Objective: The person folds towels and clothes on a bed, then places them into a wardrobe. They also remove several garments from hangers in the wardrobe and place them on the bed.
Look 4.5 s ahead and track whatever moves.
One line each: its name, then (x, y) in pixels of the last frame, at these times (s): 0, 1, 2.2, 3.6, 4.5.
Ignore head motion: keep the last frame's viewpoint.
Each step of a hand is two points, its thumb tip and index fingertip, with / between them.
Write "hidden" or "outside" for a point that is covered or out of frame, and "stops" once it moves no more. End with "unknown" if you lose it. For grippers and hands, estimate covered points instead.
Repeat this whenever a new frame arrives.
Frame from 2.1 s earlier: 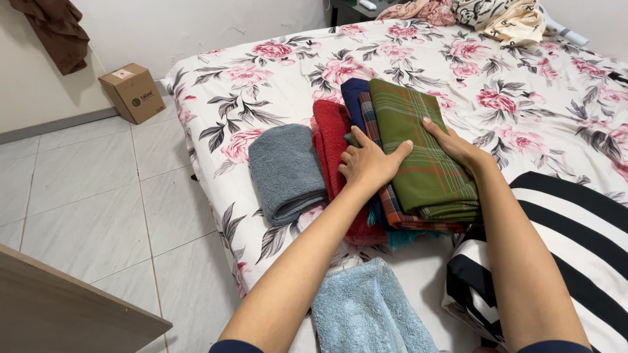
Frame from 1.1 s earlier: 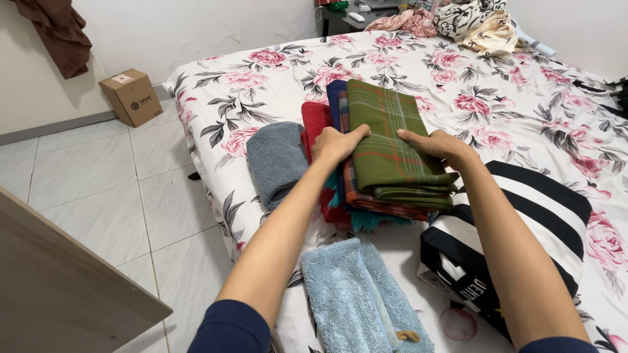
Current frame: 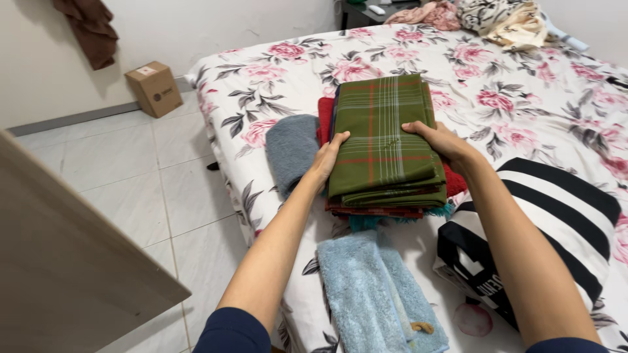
stack of folded cloths with green plaid top: (385, 145) (194, 230) outside outside hidden
left hand: (346, 132)/(349, 142) (95, 215)/(143, 206) unknown
right hand: (407, 127)/(419, 131) (234, 175)/(240, 169) unknown

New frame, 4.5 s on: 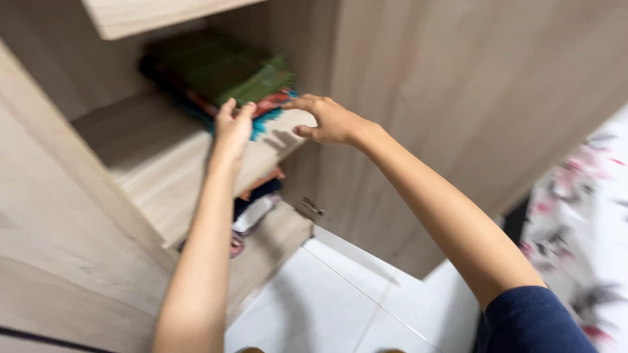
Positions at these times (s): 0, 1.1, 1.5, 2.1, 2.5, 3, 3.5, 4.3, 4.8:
left hand: (252, 104)/(235, 97) outside outside outside outside outside outside outside outside
right hand: (298, 134)/(282, 109) outside outside outside outside outside outside outside outside

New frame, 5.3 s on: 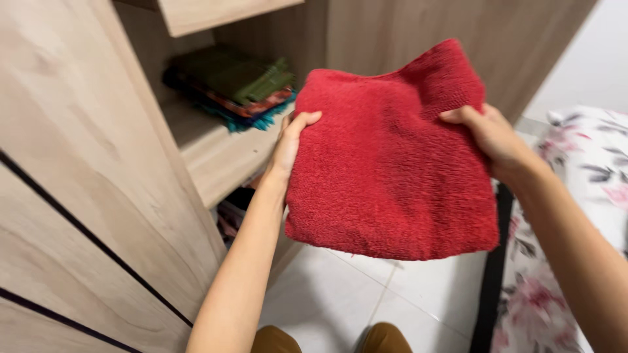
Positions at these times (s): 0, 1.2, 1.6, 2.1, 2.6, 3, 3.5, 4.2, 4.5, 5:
red towel: (392, 162) outside outside outside outside outside outside stops
pink towel: (572, 198) (572, 198) (572, 198) (572, 198) (572, 198) (572, 198) (572, 198) (572, 198) (572, 198) (555, 192)
left hand: (314, 112)/(315, 107) outside outside outside outside outside (38, 103)/(32, 81) (481, 159)/(477, 150) (510, 197)/(508, 193) (534, 209)/(496, 186)
right hand: (447, 114)/(441, 111) outside outside outside outside outside (10, 61)/outside (541, 135)/(524, 122) (575, 178)/(579, 168) (573, 200)/(613, 201)

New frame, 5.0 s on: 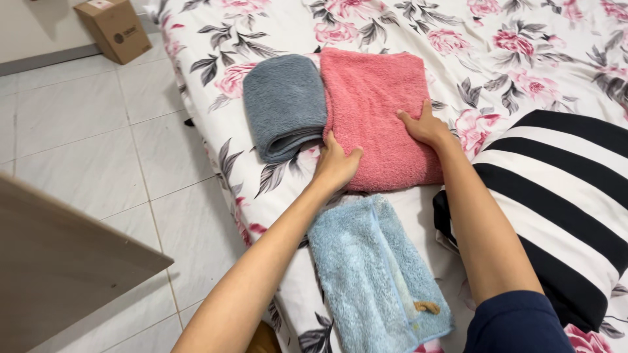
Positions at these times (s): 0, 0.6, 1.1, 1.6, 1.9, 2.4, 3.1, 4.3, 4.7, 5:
pink towel: (379, 118) (383, 121) (409, 127) (436, 73) (370, 63) (107, 223) hidden hidden outside outside
left hand: (360, 150)/(325, 132) (369, 110)/(334, 84) (390, 102)/(343, 67) (399, 75)/outside (306, 23)/outside outside unknown
right hand: (398, 115)/(431, 100) (402, 99)/(407, 111) (422, 94)/(418, 103) (484, 23)/(476, 18) outside (88, 144)/(92, 84) unknown

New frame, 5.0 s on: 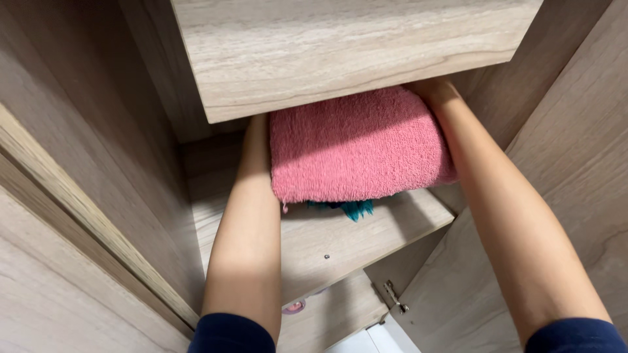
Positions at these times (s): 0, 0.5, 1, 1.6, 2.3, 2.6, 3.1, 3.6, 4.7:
pink towel: (358, 145) (367, 137) (354, 115) (368, 103) (338, 120) stops
left hand: (263, 56)/(258, 61) (262, 47)/(257, 53) (257, 47)/(251, 51) (290, 91)/(272, 92) (401, 186)/(317, 135) outside unknown
right hand: (391, 63)/(396, 53) (423, 112)/(426, 80) (401, 66)/(399, 49) (348, 124)/(369, 78) (431, 233)/(436, 174) outside unknown

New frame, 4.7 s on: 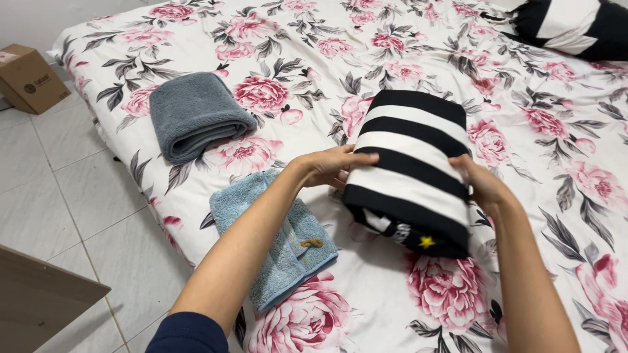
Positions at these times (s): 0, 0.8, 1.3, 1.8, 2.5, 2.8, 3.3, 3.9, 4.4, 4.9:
black and white striped cloth: (410, 169) (411, 155) (151, 165) hidden hidden hidden hidden hidden hidden hidden
left hand: (373, 159)/(367, 153) (370, 158)/(355, 133) (16, 124)/(96, 87) unknown
right hand: (454, 161)/(448, 164) (466, 155)/(453, 146) (264, 43)/(269, 50) outside unknown

